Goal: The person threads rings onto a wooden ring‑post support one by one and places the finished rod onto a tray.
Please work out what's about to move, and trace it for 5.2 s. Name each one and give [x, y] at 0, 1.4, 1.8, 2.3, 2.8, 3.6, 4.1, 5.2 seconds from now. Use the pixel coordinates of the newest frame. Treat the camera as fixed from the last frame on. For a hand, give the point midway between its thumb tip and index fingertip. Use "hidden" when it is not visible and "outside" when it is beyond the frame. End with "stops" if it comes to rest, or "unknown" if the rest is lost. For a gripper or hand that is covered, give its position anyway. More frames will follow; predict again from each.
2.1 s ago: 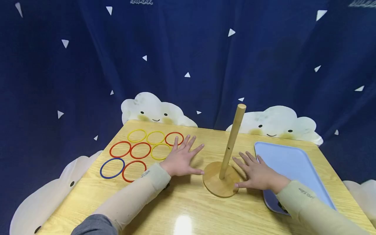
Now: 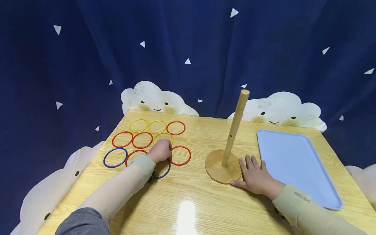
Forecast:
red ring: [179, 155] [184, 146] [191, 127] [207, 85] [234, 83] [229, 128] [225, 147] [219, 163]
left hand: [171, 154] [176, 143] [181, 127] [192, 86] [216, 84] [218, 124] [216, 143] [164, 145]

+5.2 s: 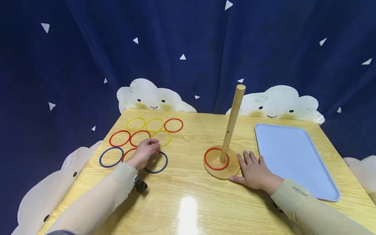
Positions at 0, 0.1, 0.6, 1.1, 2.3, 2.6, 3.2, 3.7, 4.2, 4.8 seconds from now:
blue ring: [156, 162] [156, 162] [156, 162] [164, 160] [164, 165] [167, 166] [183, 130] [204, 95] [234, 88] [227, 122]
left hand: [161, 143] [154, 145] [147, 157] [155, 155] [158, 161] [161, 161] [173, 127] [190, 97] [217, 87] [216, 119]

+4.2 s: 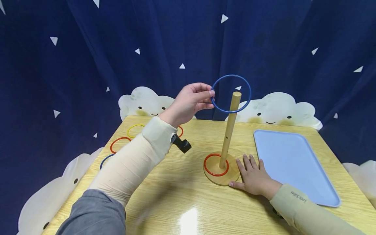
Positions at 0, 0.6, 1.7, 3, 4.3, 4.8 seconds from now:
blue ring: [231, 94] [225, 127] [216, 162] [220, 165] stops
left hand: [214, 93] [214, 124] [208, 158] [183, 146] [128, 165] [131, 166]

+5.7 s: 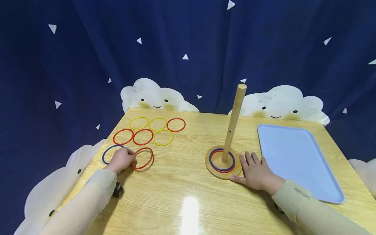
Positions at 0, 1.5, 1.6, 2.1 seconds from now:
red ring: [142, 159] [181, 125] [187, 113] [225, 84]
left hand: [136, 159] [175, 112] [179, 102] [213, 76]

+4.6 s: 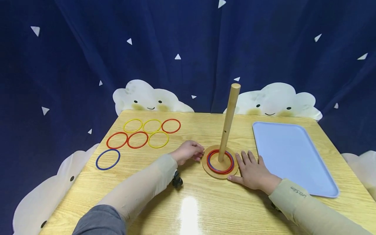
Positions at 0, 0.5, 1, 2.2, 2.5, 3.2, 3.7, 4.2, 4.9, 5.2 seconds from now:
blue ring: [108, 159] [108, 159] [108, 159] [108, 159] [110, 159] [109, 161] [127, 149] [170, 110] [224, 84] [227, 104]
left hand: [205, 150] [173, 139] [119, 131] [100, 154] [99, 156] [100, 162] [120, 146] [159, 105] [206, 81] [213, 100]

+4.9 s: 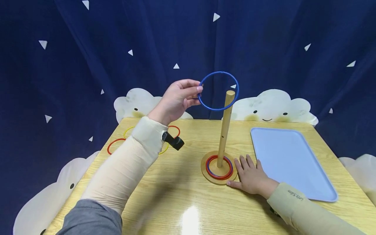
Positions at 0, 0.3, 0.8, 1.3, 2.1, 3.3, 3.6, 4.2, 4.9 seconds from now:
blue ring: [219, 91] [222, 109] [218, 145] [213, 160] [220, 165] stops
left hand: [202, 88] [210, 106] [211, 139] [207, 154] [212, 158] [168, 140] [143, 134] [149, 136] [153, 135]

